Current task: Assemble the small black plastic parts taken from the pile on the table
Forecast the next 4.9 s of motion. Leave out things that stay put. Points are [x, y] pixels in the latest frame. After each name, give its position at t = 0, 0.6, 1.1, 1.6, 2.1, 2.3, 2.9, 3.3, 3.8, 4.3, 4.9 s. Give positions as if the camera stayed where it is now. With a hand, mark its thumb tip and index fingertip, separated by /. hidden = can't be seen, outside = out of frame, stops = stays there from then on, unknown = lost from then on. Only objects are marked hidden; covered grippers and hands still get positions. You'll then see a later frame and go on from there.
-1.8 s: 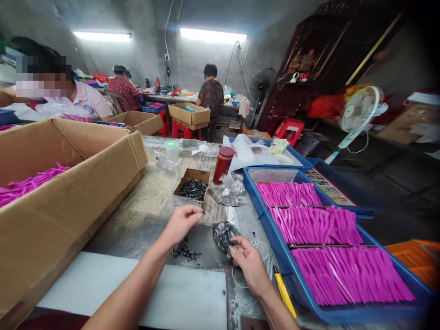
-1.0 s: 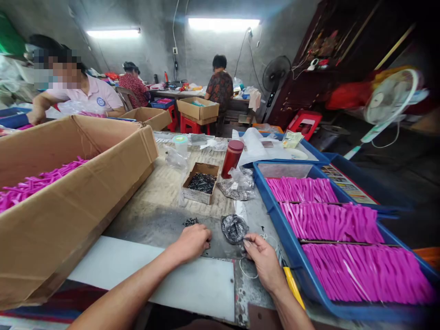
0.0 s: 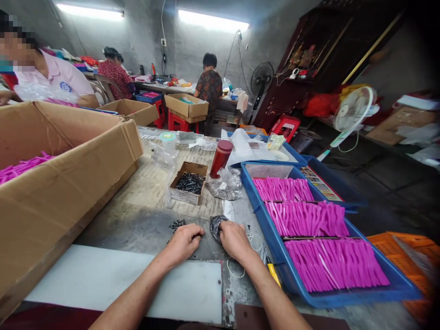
small black plastic part: hidden hidden [224, 229] [220, 236] [221, 238] [221, 237] [219, 239] [219, 239] [217, 239] [217, 239] [187, 175]
left hand: [197, 237]/[205, 238] [199, 236]/[205, 240] [203, 239]/[207, 242] [214, 243]/[219, 238] [216, 245]/[221, 238] [215, 246]/[221, 239] [212, 245]/[220, 236] [211, 245]/[218, 234] [210, 245]/[219, 235] [210, 246]/[219, 236] [184, 183]/[189, 172]
right hand: [224, 231]/[221, 232] [226, 231]/[220, 229] [226, 233]/[221, 230] [223, 239]/[222, 243] [224, 240]/[223, 244] [223, 240]/[222, 244] [221, 242]/[220, 245] [220, 241]/[219, 244] [218, 243]/[218, 248] [217, 243]/[217, 249] [225, 244]/[222, 247]

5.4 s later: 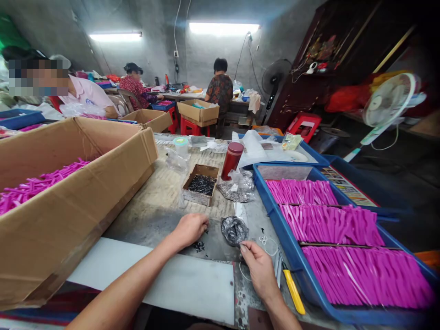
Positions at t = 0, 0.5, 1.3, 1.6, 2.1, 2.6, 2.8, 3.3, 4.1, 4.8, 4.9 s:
small black plastic part: [241, 244] [244, 239] hidden hidden hidden [235, 231] stops
left hand: [204, 226]/[207, 227] [205, 231]/[208, 234] [205, 232]/[207, 237] [206, 232]/[209, 235] [207, 231]/[209, 234] [214, 230]/[218, 235] [214, 231]/[219, 234] [214, 233]/[220, 232] [217, 232]/[219, 234] [232, 232]/[231, 233] [233, 232]/[232, 233]
right hand: [241, 246]/[237, 247] [245, 241]/[241, 243] [236, 232]/[233, 233] [236, 231]/[234, 233] [234, 231]/[233, 232] [238, 231]/[234, 234] [239, 231]/[233, 232] [236, 230]/[233, 231] [238, 231]/[231, 229] [236, 237]/[235, 232] [235, 237]/[236, 232]

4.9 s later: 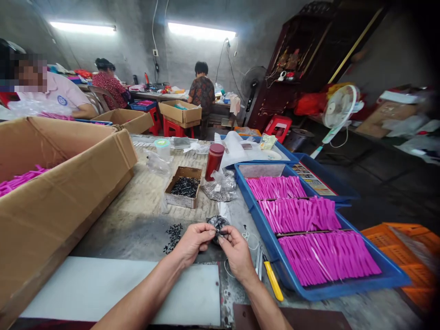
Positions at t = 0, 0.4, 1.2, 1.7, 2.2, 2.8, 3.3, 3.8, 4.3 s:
left hand: [217, 234]/[215, 235] [216, 234]/[215, 237] [216, 237]/[214, 237] [217, 238]/[215, 239] [217, 238]/[215, 241] stops

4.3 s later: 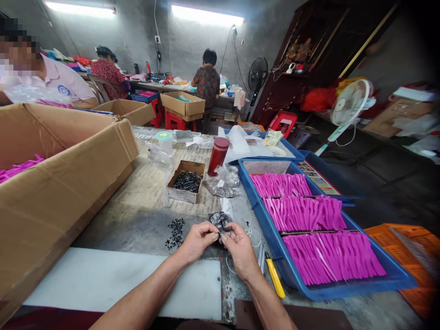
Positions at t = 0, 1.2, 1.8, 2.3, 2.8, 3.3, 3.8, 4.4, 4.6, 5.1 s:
small black plastic part: hidden [232, 238] [232, 240] [217, 241] [216, 240] [223, 230] stops
left hand: [220, 236]/[219, 240] [187, 243]/[189, 245] [191, 239]/[191, 245] [215, 239]/[215, 244] [217, 241]/[215, 242] [211, 238]/[213, 244] stops
right hand: [222, 235]/[225, 229] [229, 240]/[229, 237] [228, 242]/[228, 240] [217, 243]/[214, 246] [216, 243]/[214, 246] [224, 233]/[220, 235] [222, 228]/[219, 230] stops

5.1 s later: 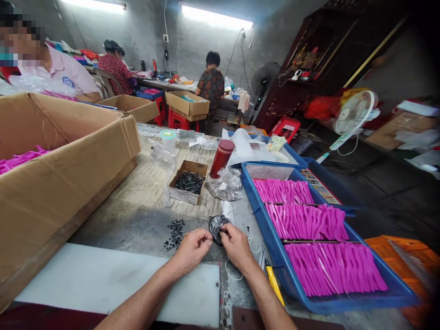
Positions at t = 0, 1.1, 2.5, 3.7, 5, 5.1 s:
small black plastic part: [221, 231] [221, 237] [216, 242] [190, 182] hidden hidden
small black plastic part: hidden hidden hidden [231, 243] [227, 252] [229, 252]
left hand: [210, 242]/[212, 247] [213, 239]/[212, 240] [215, 243]/[213, 247] [190, 186]/[191, 190] [189, 241]/[187, 249] [189, 241]/[187, 248]
right hand: [225, 233]/[220, 233] [222, 242]/[221, 238] [218, 245]/[221, 241] [228, 247]/[227, 243] [225, 256]/[224, 255] [226, 257]/[225, 255]

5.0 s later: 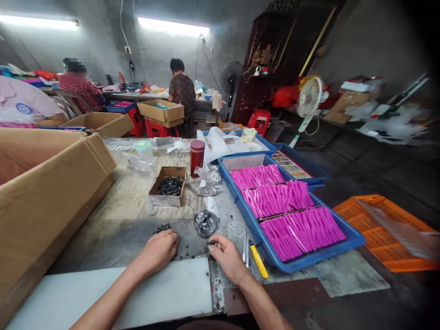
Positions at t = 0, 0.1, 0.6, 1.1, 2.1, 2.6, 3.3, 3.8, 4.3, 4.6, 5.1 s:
small black plastic part: [211, 244] [213, 243] [213, 245] [204, 248] [203, 244] [201, 242] [206, 231] [208, 225] [198, 236] stops
left hand: [175, 243]/[175, 251] [176, 243]/[175, 251] [186, 247]/[189, 250] [198, 246]/[199, 250] [201, 244]/[205, 249] [197, 243]/[200, 248] [196, 241]/[197, 245] [197, 236]/[195, 240] [196, 233]/[195, 238] [197, 236]/[196, 240] [200, 237]/[197, 241]
right hand: [210, 248]/[209, 247] [210, 248]/[209, 247] [211, 249]/[210, 247] [208, 250]/[208, 252] [205, 249]/[206, 257] [206, 241]/[205, 248] [209, 228]/[208, 230] [211, 228]/[206, 226] [200, 239]/[201, 236] [200, 239]/[202, 235] [202, 241]/[206, 235]

